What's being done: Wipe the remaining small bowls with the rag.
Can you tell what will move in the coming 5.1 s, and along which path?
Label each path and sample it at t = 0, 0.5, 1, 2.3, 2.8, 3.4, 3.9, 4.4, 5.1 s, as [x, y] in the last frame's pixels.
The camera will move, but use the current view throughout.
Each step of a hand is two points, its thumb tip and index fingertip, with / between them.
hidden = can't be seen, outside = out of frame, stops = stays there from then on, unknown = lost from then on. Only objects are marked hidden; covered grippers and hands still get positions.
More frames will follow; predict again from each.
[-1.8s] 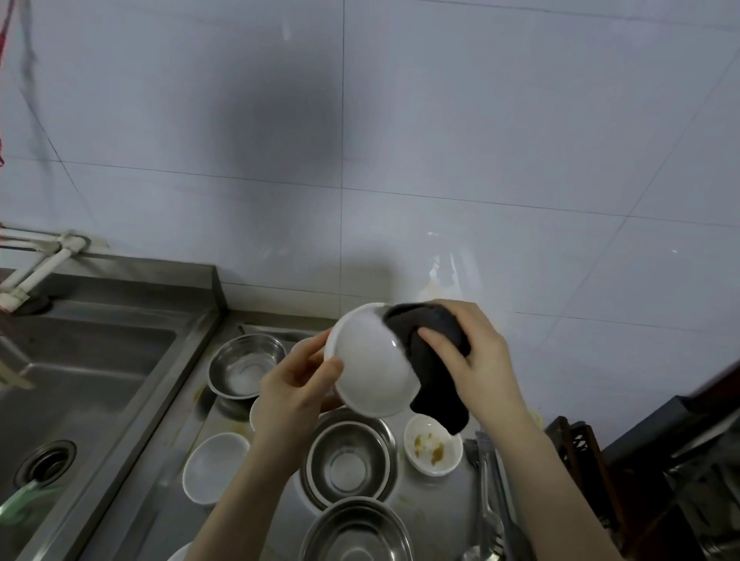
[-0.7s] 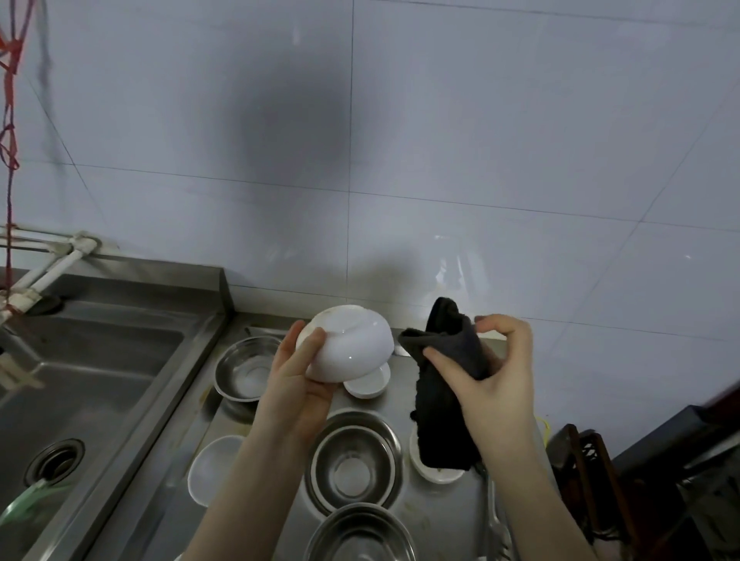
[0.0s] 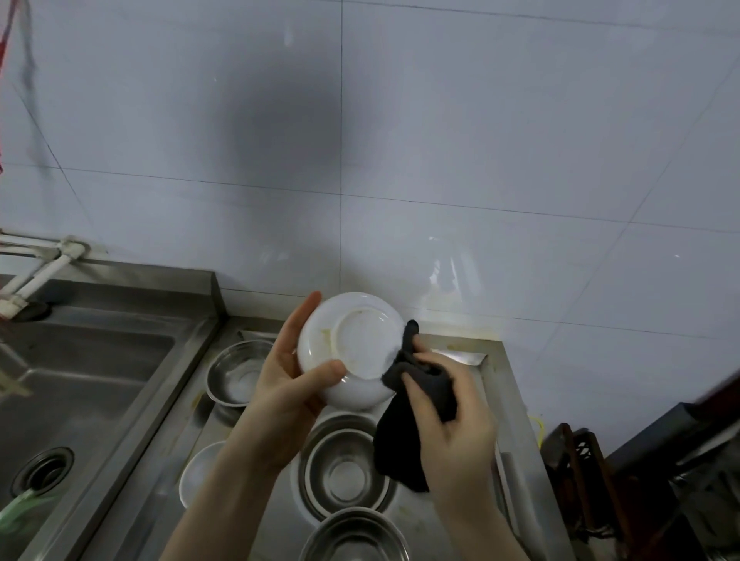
dark gray rag: [410, 414] [393, 354] [377, 347] [342, 353] [359, 370] [387, 406] [393, 390] [382, 399] [402, 400]
small white bowl: [351, 349] [354, 368] [359, 375] [344, 329] [342, 329] [346, 357] [346, 353] [333, 346] [348, 353]
left hand: [344, 376]/[325, 297] [385, 411]/[383, 338] [381, 414]/[384, 348] [295, 332]/[356, 326] [345, 332]/[351, 308] [336, 363]/[352, 317] [332, 349]/[347, 313] [313, 342]/[328, 312] [335, 348]/[346, 319]
right hand: [406, 376]/[413, 357] [384, 364]/[380, 328] [368, 357]/[361, 326] [331, 373]/[316, 356] [352, 372]/[346, 338] [378, 340]/[376, 317] [378, 353]/[375, 332] [364, 373]/[359, 351] [400, 345]/[398, 330]

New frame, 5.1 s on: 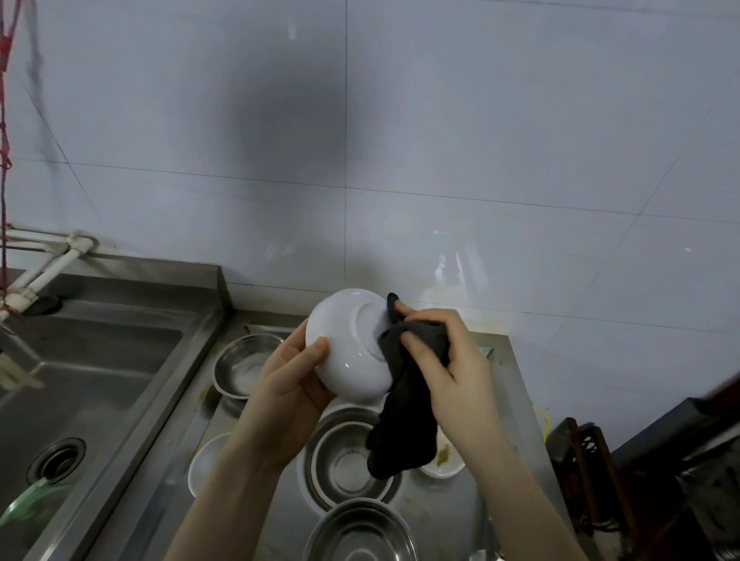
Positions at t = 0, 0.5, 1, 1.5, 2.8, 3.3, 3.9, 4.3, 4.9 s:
dark gray rag: [407, 391] [369, 385] [413, 390] [362, 392] [390, 408] [430, 454] [488, 429] [484, 426] [485, 441]
small white bowl: [354, 345] [342, 333] [355, 336] [357, 335] [357, 379] [396, 389] [421, 380] [420, 371] [409, 389]
left hand: [341, 339]/[351, 311] [314, 321]/[337, 314] [330, 334]/[353, 311] [322, 336]/[366, 334] [378, 410]/[373, 352] [391, 395]/[392, 365] [436, 396]/[433, 365] [428, 398]/[440, 375] [416, 423]/[426, 406]
right hand: [405, 337]/[404, 321] [371, 380]/[358, 357] [414, 335]/[412, 320] [352, 363]/[336, 333] [375, 330]/[377, 327] [448, 384]/[443, 384] [491, 393]/[494, 394] [485, 403]/[487, 398] [490, 419]/[488, 411]

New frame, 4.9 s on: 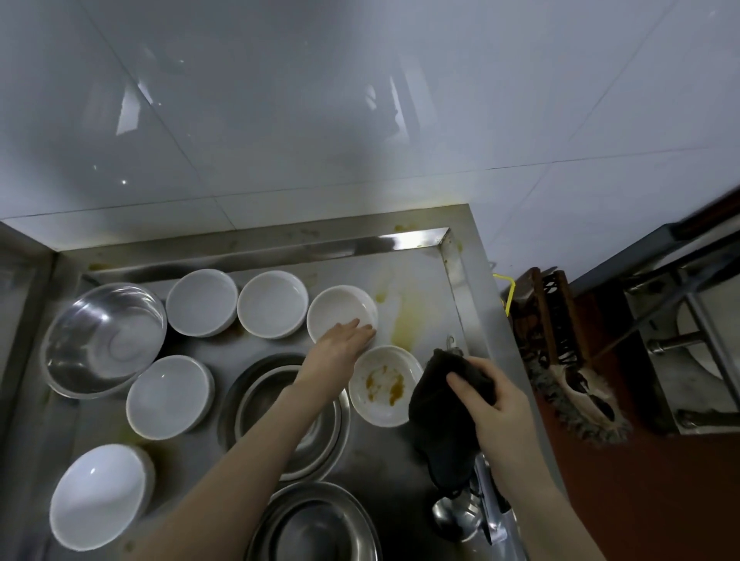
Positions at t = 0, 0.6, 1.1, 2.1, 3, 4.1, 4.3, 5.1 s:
dark gray rag: [444, 416] [439, 419] [429, 365] [414, 312] [443, 429] outside outside [452, 543]
small white bowl: [342, 315] [349, 305] [351, 303] [363, 285] [358, 289] hidden hidden hidden
small white bowl with sauce stains: [385, 386] [385, 386] [385, 386] [385, 386] [387, 386] [382, 557] outside outside
left hand: [357, 359]/[367, 333] [362, 374]/[347, 363] [344, 326]/[328, 316] [346, 309]/[333, 288] [371, 382]/[357, 372] outside outside outside
right hand: [450, 377]/[446, 368] [453, 368]/[451, 364] [418, 326]/[437, 312] [418, 279]/[431, 262] [443, 383]/[443, 364] outside/[549, 526] outside/[524, 529] [439, 519]/[432, 486]

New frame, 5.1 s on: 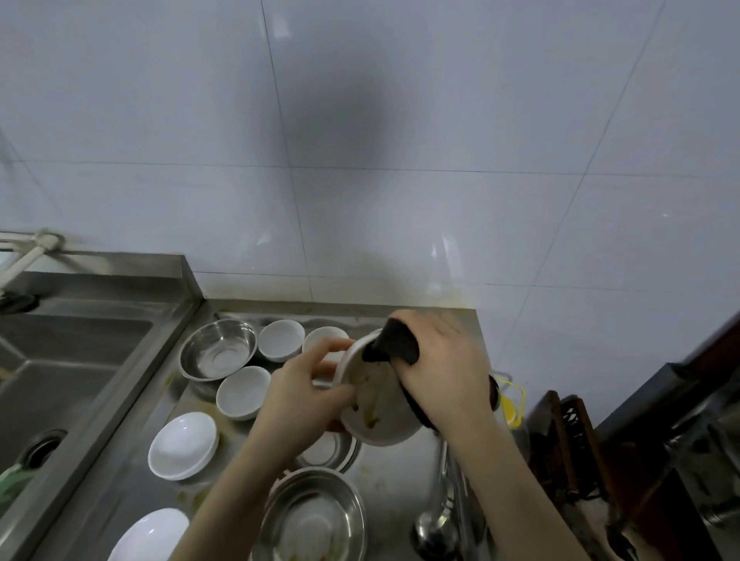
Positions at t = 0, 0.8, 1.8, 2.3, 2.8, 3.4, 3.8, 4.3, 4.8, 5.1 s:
dark gray rag: [399, 356] [402, 383] [403, 344] [393, 352] [401, 345] [388, 344] [396, 395] [397, 382] [411, 371] [414, 363]
small white bowl with sauce stains: [379, 387] [379, 329] [382, 361] [375, 386] [382, 380] [376, 390] [372, 341] [368, 341] [374, 340] [378, 393]
left hand: [355, 390]/[365, 347] [384, 381]/[355, 324] [354, 384]/[372, 330] [345, 378]/[373, 323] [350, 391]/[371, 321] [348, 388]/[375, 323] [359, 381]/[352, 320] [369, 377]/[346, 308] [365, 370]/[340, 298] [353, 394]/[382, 336]
right hand: [396, 351]/[393, 321] [411, 323]/[428, 321] [397, 320]/[406, 301] [391, 350]/[382, 320] [395, 339]/[396, 310] [383, 345]/[378, 316] [399, 325]/[413, 329] [403, 316]/[417, 320] [415, 311]/[426, 309] [402, 346]/[396, 312]

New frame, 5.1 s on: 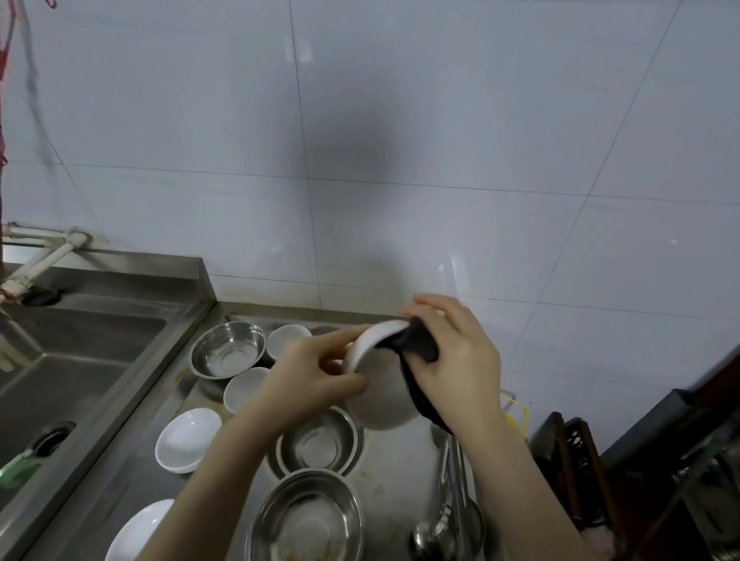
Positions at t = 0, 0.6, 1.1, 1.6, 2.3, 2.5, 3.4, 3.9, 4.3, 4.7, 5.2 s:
dark gray rag: [417, 359] [405, 364] [407, 346] [404, 411] [381, 399] [393, 421] [378, 368] [433, 369] [446, 400] [430, 384] [423, 351]
small white bowl with sauce stains: [384, 376] [377, 388] [385, 377] [362, 361] [370, 364] [371, 360] [378, 356] [357, 351] [377, 368] [370, 385] [378, 368]
left hand: [360, 384]/[389, 330] [366, 374]/[382, 333] [368, 375]/[378, 331] [338, 359]/[351, 344] [355, 368]/[359, 338] [346, 359]/[354, 339] [366, 356]/[365, 327] [314, 348]/[321, 328] [342, 362]/[351, 325] [343, 372]/[352, 332] [375, 354]/[365, 307]
right hand: [407, 343]/[402, 311] [398, 350]/[390, 324] [395, 338]/[401, 311] [403, 367]/[419, 332] [378, 358]/[378, 334] [366, 392]/[341, 366] [384, 355]/[378, 325] [454, 333]/[464, 302] [407, 363]/[430, 324] [403, 363]/[414, 325] [421, 352]/[425, 307]

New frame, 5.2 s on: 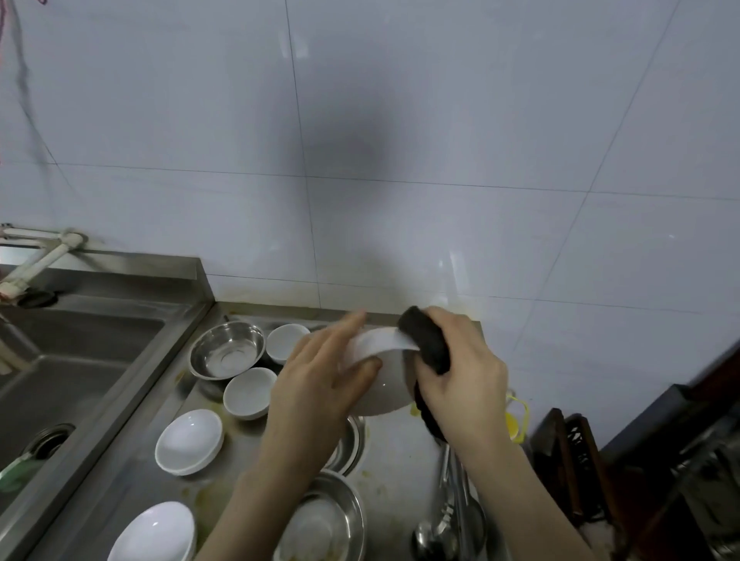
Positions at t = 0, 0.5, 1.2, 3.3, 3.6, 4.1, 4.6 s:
dark gray rag: [425, 353] [431, 407] [405, 389] [368, 380] [389, 384] [368, 395] [356, 374]
small white bowl with sauce stains: [380, 370] [369, 365] [344, 342] [360, 346] [364, 377] [353, 371] [343, 356]
left hand: [377, 356]/[366, 308] [339, 338]/[360, 336] [340, 356]/[319, 297] [326, 322]/[347, 306] [322, 327]/[368, 312] [305, 336]/[353, 313] [323, 327]/[331, 319]
right hand: [423, 354]/[427, 308] [405, 371]/[423, 330] [402, 358]/[396, 322] [359, 387]/[349, 358] [375, 324]/[371, 306] [362, 332]/[362, 307] [350, 355]/[351, 325]

